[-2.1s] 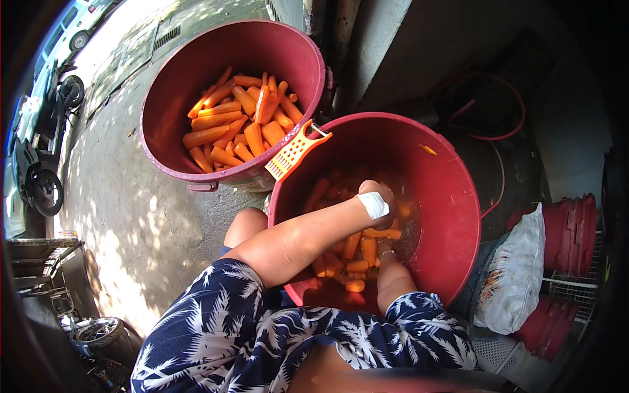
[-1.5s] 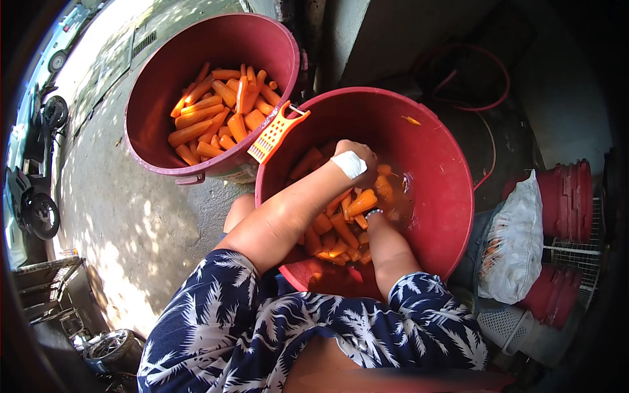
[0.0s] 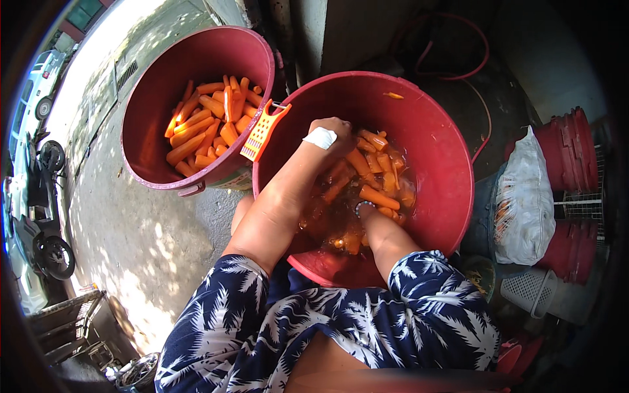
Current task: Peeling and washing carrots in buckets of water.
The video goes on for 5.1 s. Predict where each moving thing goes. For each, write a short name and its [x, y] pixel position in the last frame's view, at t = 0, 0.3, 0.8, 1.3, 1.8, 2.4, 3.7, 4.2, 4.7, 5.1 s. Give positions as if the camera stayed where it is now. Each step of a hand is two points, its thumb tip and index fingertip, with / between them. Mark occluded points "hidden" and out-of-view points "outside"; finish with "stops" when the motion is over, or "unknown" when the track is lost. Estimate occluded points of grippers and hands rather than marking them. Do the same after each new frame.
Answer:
short thick carrot piece: hidden hidden hidden [374, 148] [371, 139] hidden [377, 110] [366, 104] [362, 108] [365, 110]
long tapered carrot: hidden hidden hidden [389, 146] [404, 122] hidden [408, 109] [405, 111] [411, 125] [418, 126]
left hand: [357, 143]/[344, 136] [354, 143]/[345, 138] [358, 147]/[348, 139] [379, 108]/[372, 122] [380, 124]/[384, 127] [332, 189]/[327, 181] [382, 124]/[381, 89] [357, 83]/[381, 92] [358, 84]/[379, 92] [368, 91]/[384, 101]
right hand: [317, 206]/[310, 201] [326, 208]/[318, 204] [337, 212]/[329, 210] [387, 149]/[368, 140] [394, 127]/[395, 117] [355, 189]/[361, 185] [408, 106]/[408, 112] [398, 113]/[405, 106] [417, 105]/[402, 93] [432, 96]/[408, 101]

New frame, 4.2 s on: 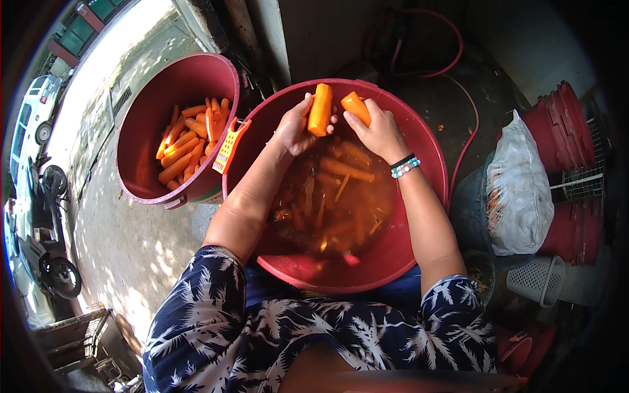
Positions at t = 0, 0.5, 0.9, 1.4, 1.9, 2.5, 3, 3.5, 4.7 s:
short thick carrot piece: [319, 109] [314, 113] [317, 115] [317, 112] hidden hidden hidden hidden [342, 132]
long tapered carrot: [358, 110] [363, 122] [370, 122] [371, 119] [354, 152] [342, 174] [285, 139] [173, 78] hidden
left hand: [307, 91]/[333, 96] [306, 92]/[330, 95] [316, 96]/[335, 103] [314, 90]/[333, 105] [338, 189]/[336, 189] [353, 186]/[346, 197] [332, 210]/[328, 198] [340, 193]/[341, 189] [314, 96]/[351, 103]
right hand: [349, 113]/[360, 105] [365, 101]/[352, 93] [379, 89]/[358, 99] [378, 96]/[353, 92] [363, 192]/[362, 192] [358, 148]/[350, 155] [365, 168]/[362, 170] [216, 96]/[223, 60] unknown

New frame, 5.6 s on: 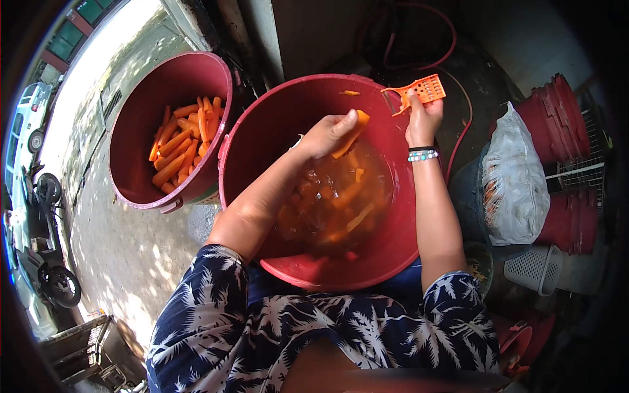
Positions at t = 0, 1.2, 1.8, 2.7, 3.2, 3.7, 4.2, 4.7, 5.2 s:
orange plastic peeler with grater: [414, 94] [358, 106] [410, 92] [424, 93] [383, 99] [398, 93] [371, 106] [383, 101] [371, 103]
short thick carrot piece: [351, 134] [335, 121] [341, 125] [343, 127] [342, 116] [342, 111] [349, 118] stops
left hand: [353, 107]/[362, 131] [312, 86]/[346, 97] [332, 95]/[356, 108] [337, 101]/[355, 106] [347, 121]/[358, 101] [348, 130]/[354, 96] [354, 148]/[351, 98] [354, 148]/[361, 108] [350, 147]/[358, 104]
right hand: [411, 89]/[422, 85] [352, 108]/[359, 95] [406, 88]/[416, 84] [419, 87]/[431, 86] [385, 96]/[392, 95] [397, 87]/[396, 86] [365, 108]/[367, 97] [375, 101]/[377, 95] [365, 104]/[368, 95]

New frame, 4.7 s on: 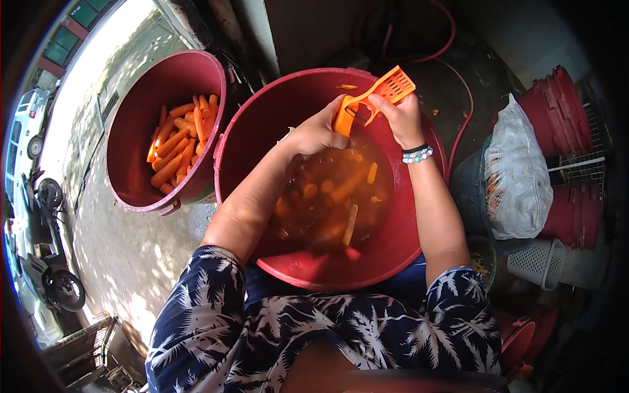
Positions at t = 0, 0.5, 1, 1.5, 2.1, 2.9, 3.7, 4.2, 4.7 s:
orange plastic peeler with grater: [380, 95] [368, 97] [408, 87] [400, 89] [391, 92] [406, 85] [396, 89] [370, 101] [354, 105]
short thick carrot piece: [345, 116] [342, 115] [340, 126] [333, 108] [334, 103] [343, 118] [307, 113] [325, 112] [332, 114]
left hand: [352, 144]/[358, 103] [348, 143]/[354, 99] [333, 92]/[356, 119] [332, 88]/[344, 90] [330, 92]/[344, 87] [326, 88]/[353, 104] [299, 87]/[329, 98] [307, 82]/[339, 95] [297, 81]/[346, 91]
right hand: [372, 96]/[374, 89] [363, 99]/[365, 90] [401, 84]/[405, 81] [392, 86]/[398, 86] [385, 88]/[387, 85] [397, 82]/[400, 82] [390, 84]/[396, 85] [365, 102]/[368, 90] [347, 107]/[344, 96]

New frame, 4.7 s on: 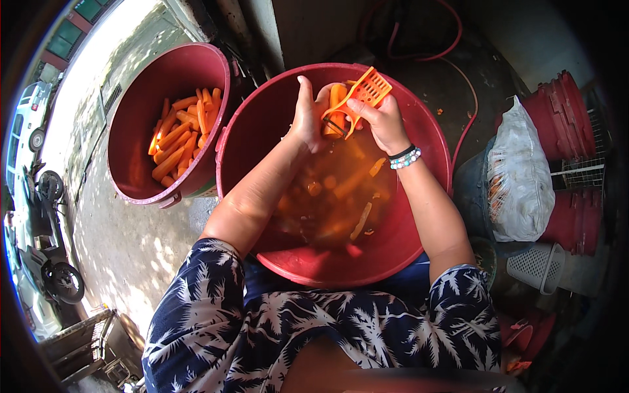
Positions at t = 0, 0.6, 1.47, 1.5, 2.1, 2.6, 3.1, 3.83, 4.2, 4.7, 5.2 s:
orange plastic peeler with grater: [358, 100] [434, 82] [360, 100] [360, 101] [392, 84] [399, 85] [387, 90] [427, 84] [237, 131] [217, 142] [221, 135]
short thick carrot piece: [335, 109] [340, 123] [340, 113] [340, 113] [351, 123] [340, 109] [337, 105] [351, 120] hidden hidden hidden
left hand: [301, 75]/[350, 86] [342, 96]/[358, 115] [318, 76]/[355, 104] [319, 77]/[355, 105] [337, 91]/[363, 127] [330, 87]/[352, 104] [327, 89]/[346, 101] [354, 99]/[363, 117] unknown
right hand: [351, 102]/[348, 91] [427, 74]/[429, 75] [351, 99]/[352, 96] [351, 99]/[353, 96] [385, 80]/[388, 80] [394, 82]/[398, 80] [382, 84]/[384, 82] [418, 77]/[420, 79] [262, 121]/[248, 115] [229, 142]/[211, 134] [358, 170]/[363, 155]

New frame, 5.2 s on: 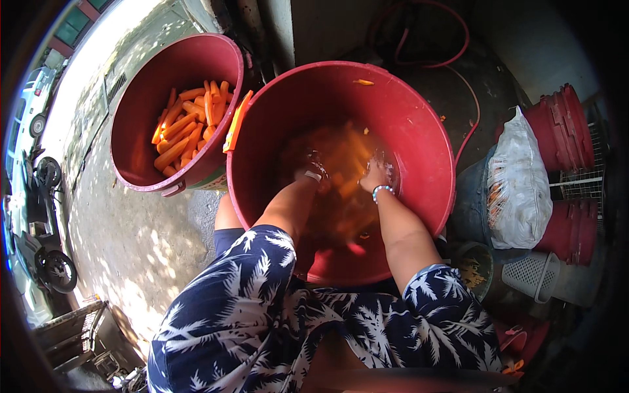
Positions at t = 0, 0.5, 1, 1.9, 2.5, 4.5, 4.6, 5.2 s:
large thick carrot: hidden [335, 195] [356, 146] [342, 113] [373, 124] [178, 24] [173, 32] [182, 143]
left hand: [329, 170]/[325, 161] [209, 30]/[211, 20] [365, 115]/[365, 104] [348, 87]/[344, 89] [394, 141]/[388, 123] [227, 30]/[183, 13] [211, 27]/[157, 17] [342, 120]/[338, 128]
right hand: [366, 171]/[372, 156] [346, 204]/[346, 189] [363, 155]/[351, 152] [342, 134]/[351, 124] [345, 123]/[348, 118] [371, 145]/[369, 139] [368, 154]/[367, 146] [324, 145]/[319, 140]

